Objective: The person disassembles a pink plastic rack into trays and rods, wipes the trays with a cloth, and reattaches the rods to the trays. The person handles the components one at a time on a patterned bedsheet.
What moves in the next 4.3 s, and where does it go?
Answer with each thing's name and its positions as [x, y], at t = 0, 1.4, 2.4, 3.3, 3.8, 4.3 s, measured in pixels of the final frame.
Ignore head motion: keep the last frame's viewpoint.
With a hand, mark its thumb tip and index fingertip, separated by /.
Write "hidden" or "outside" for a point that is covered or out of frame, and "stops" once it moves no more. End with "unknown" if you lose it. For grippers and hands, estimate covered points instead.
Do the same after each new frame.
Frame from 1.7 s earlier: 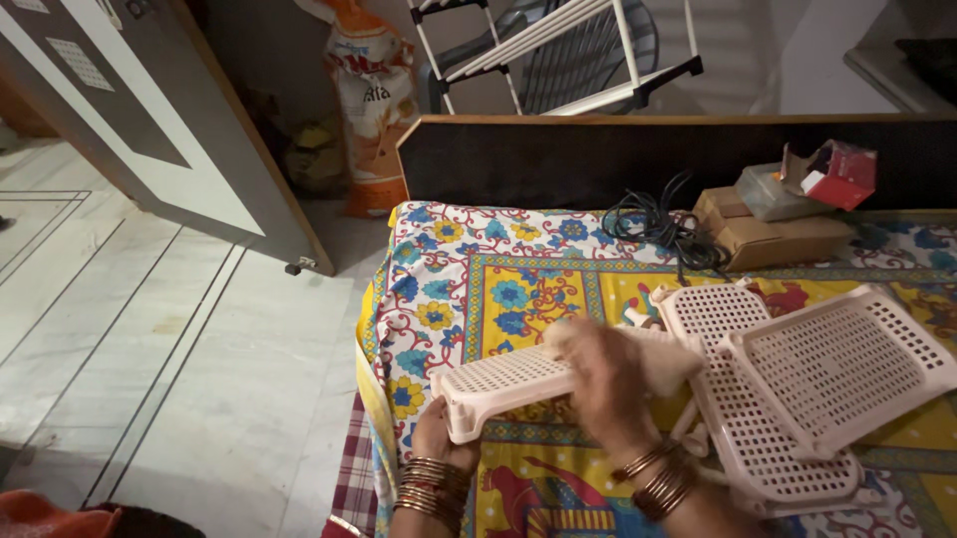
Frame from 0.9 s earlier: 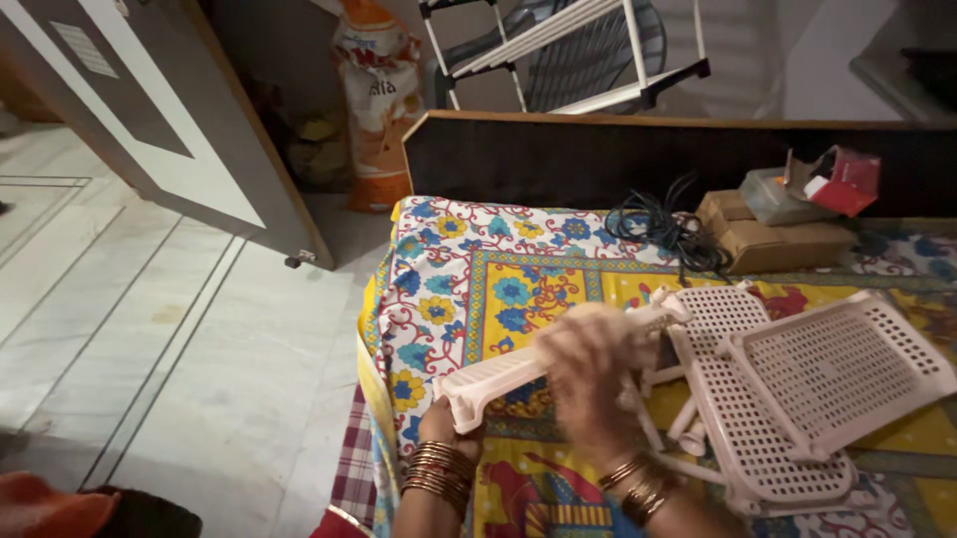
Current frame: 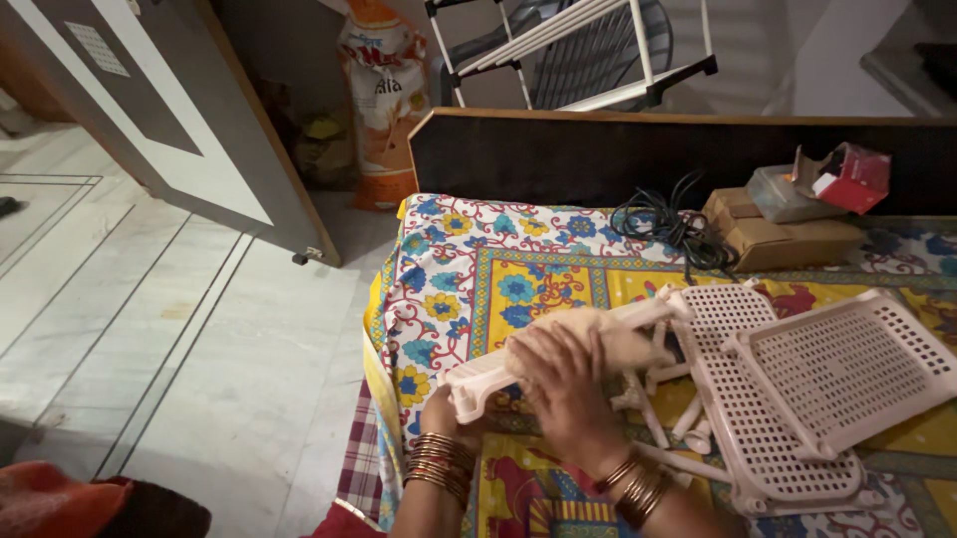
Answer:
pink perforated plastic tray: [556, 351] [614, 353] [584, 351] [555, 350] [526, 360] [527, 331]
beige wiping cloth: [601, 338] [531, 319] [514, 444] [513, 437] [608, 371] [624, 348]
left hand: [450, 381]/[465, 373] [459, 352]/[501, 356] [421, 358]/[482, 342] [404, 353]/[449, 342] [402, 347]/[437, 335] [437, 372]/[446, 378]
right hand: [525, 382]/[516, 342] [519, 375]/[529, 326] [538, 467]/[517, 455] [535, 467]/[513, 442] [648, 407]/[624, 373] [638, 380]/[648, 343]

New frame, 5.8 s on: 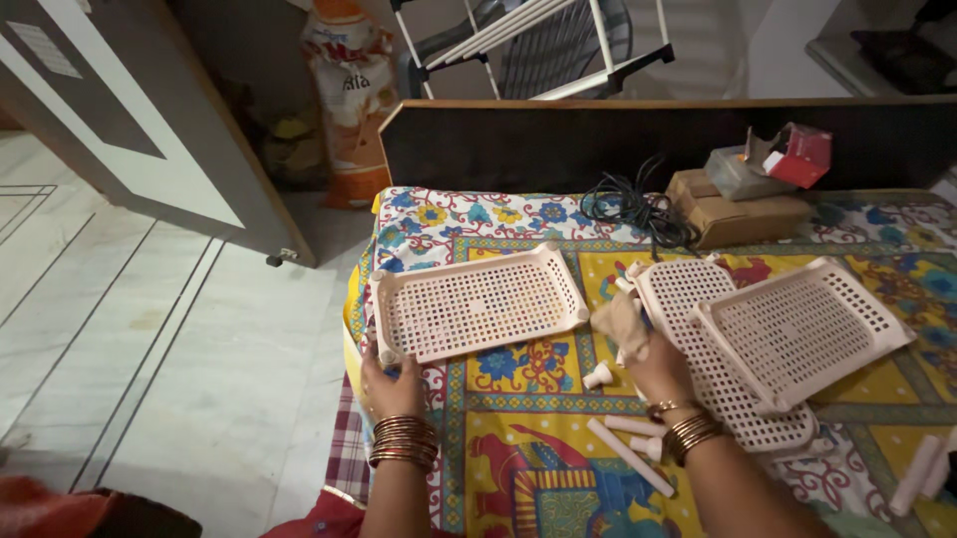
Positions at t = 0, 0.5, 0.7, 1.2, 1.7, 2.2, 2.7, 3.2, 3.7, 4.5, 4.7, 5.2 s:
beige wiping cloth: [621, 324] [592, 301] [546, 315] [518, 342] [585, 316] [506, 351] [521, 459] [489, 398] [515, 455] [520, 374] [534, 405] [542, 314]
pink plastic rod: hidden [555, 341] [513, 345] [539, 351] [568, 356] [473, 354] [474, 392] [463, 387] [473, 384] [487, 334] [490, 338] [528, 357]
left hand: [412, 349]/[369, 331] [564, 377]/[547, 334] [517, 369]/[514, 346] [530, 375]/[541, 377] [549, 373]/[553, 358] [442, 331]/[449, 332] [417, 315]/[422, 358] [404, 321]/[421, 347] [454, 326]/[453, 294] [493, 337]/[503, 334] [488, 338]/[500, 328] [526, 362]/[520, 355]
right hand: [626, 358]/[639, 339] [566, 331]/[572, 308] [532, 342]/[530, 313] [520, 358]/[521, 318] [585, 311]/[598, 294] [521, 374]/[520, 360] [477, 416]/[484, 414] [479, 407]/[495, 410] [483, 375]/[470, 382] [501, 364]/[505, 358] [515, 349]/[531, 394] [538, 328]/[534, 325]

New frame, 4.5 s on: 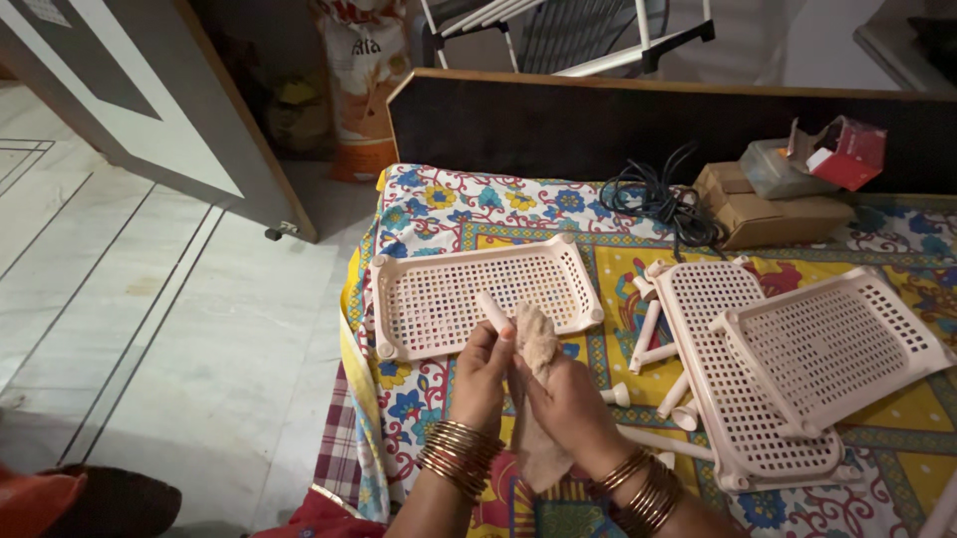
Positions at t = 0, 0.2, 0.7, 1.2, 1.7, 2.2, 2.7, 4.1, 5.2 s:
beige wiping cloth: [537, 374] [549, 406] [564, 311] [580, 408] [580, 366] [582, 350] [518, 347] [559, 393] [566, 410]
pink plastic rod: [502, 327] [506, 331] [545, 355] [557, 362] [568, 368] [535, 369] [483, 328] [468, 331] [535, 312]
left hand: [508, 331]/[519, 327] [503, 333]/[517, 322] [543, 360]/[536, 352] [559, 392]/[546, 387] [559, 382]/[555, 382] [522, 346]/[550, 360] [488, 333]/[499, 324] [460, 328]/[458, 318] [419, 348]/[407, 333]
right hand: [517, 363]/[521, 355] [532, 346]/[546, 393] [559, 325]/[554, 321] [548, 335]/[573, 369] [603, 306]/[575, 330] [604, 311]/[588, 310] [507, 378]/[504, 350] [549, 354]/[566, 323] [544, 356]/[546, 339]

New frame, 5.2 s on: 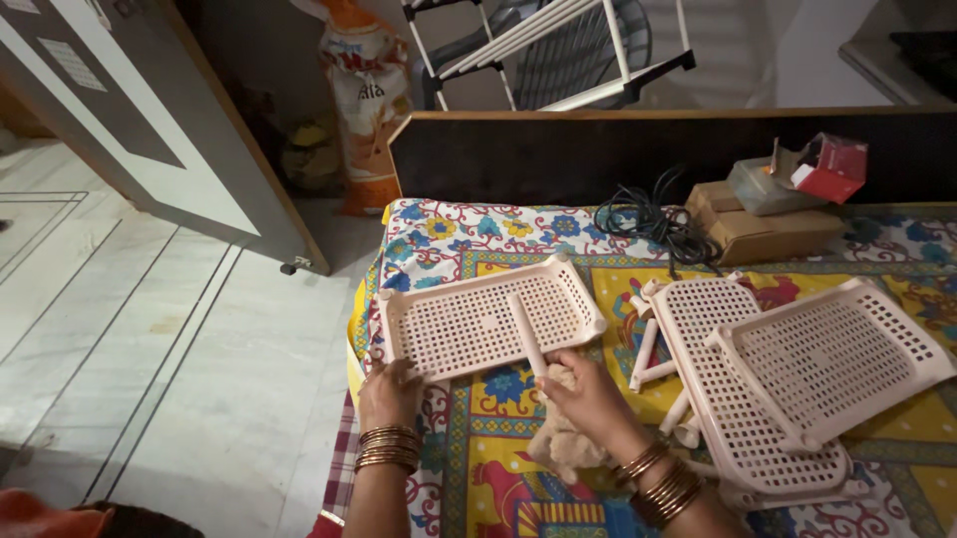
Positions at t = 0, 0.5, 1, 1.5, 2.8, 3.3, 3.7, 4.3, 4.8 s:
pink perforated plastic tray: [489, 320] [481, 317] [489, 308] [501, 299] stops
beige wiping cloth: [562, 433] [606, 456] [579, 448] [542, 424] [526, 429] stops
pink plastic rod: [528, 338] [505, 386] [486, 386] [557, 340] [534, 359] [501, 367] [504, 370] [499, 372] [511, 369]
left hand: [419, 377]/[407, 364] [421, 336]/[420, 369] [424, 339]/[429, 369] [445, 342]/[453, 349] [449, 344]/[453, 346] [441, 340]/[446, 343] [445, 342]/[448, 347] [448, 345]/[441, 348] [460, 347]/[450, 358]
right hand: [538, 380]/[540, 363] [546, 420]/[540, 404] [530, 415]/[527, 391] [538, 370]/[537, 347] [548, 357]/[541, 350] [529, 376]/[517, 363] [519, 379]/[509, 357] [514, 385]/[506, 364] [524, 377]/[516, 364]

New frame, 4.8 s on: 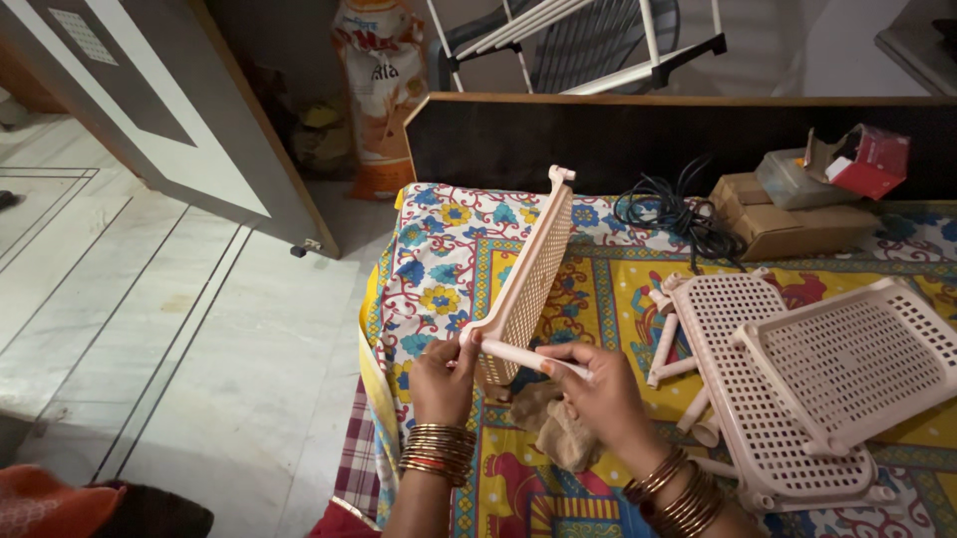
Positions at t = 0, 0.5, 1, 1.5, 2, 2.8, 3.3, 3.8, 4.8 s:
pink perforated plastic tray: [522, 285] [525, 279] [473, 287] stops
beige wiping cloth: [556, 426] [556, 426] [556, 426] [556, 426] [556, 426] [550, 392] [566, 368] [622, 327] [607, 348]
pink plastic rod: [535, 360] [530, 355] [390, 315] [381, 305] stops
pink plastic rod: [677, 368] [677, 368] [677, 368] [580, 339] [494, 313] [489, 317] [624, 325] [628, 370] [596, 395]
left hand: [479, 334]/[468, 346] [482, 338]/[473, 340] [423, 349]/[415, 336] [410, 340]/[398, 320] [506, 347]/[521, 346] [494, 364]/[511, 381] [594, 410]/[578, 392] [612, 386]/[621, 417] [597, 402]/[589, 424]
right hand: [545, 367]/[536, 354] [540, 356]/[530, 350] [628, 373]/[637, 343] [619, 351]/[625, 336] [508, 418]/[504, 401] [602, 370]/[579, 356] [604, 354]/[592, 353] [659, 310]/[639, 308] [632, 332]/[619, 324]

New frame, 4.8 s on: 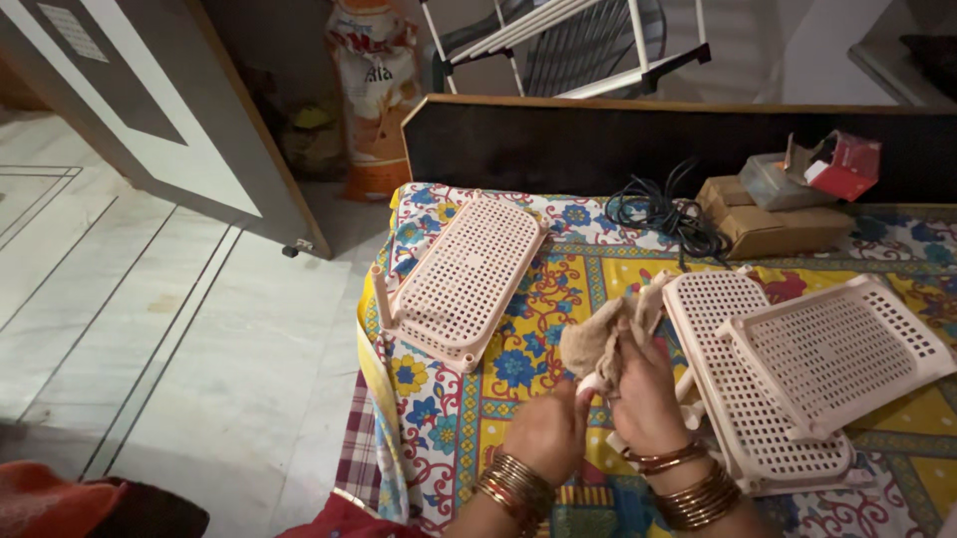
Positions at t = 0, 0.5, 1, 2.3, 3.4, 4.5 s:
beige wiping cloth: [603, 338] [612, 353] [624, 349] [524, 369] [539, 379] [599, 372]
pink plastic rod: [589, 386] [598, 404] [599, 408] hidden hidden hidden
left hand: [590, 393]/[582, 414] [591, 390]/[589, 434] [591, 388]/[594, 433] [504, 341]/[496, 331] [450, 335]/[481, 322] [572, 407]/[549, 387]
right hand: [623, 324]/[611, 317] [636, 307]/[614, 304] [653, 307]/[627, 307] [546, 399]/[541, 360] [523, 389]/[524, 384] [573, 341]/[584, 364]

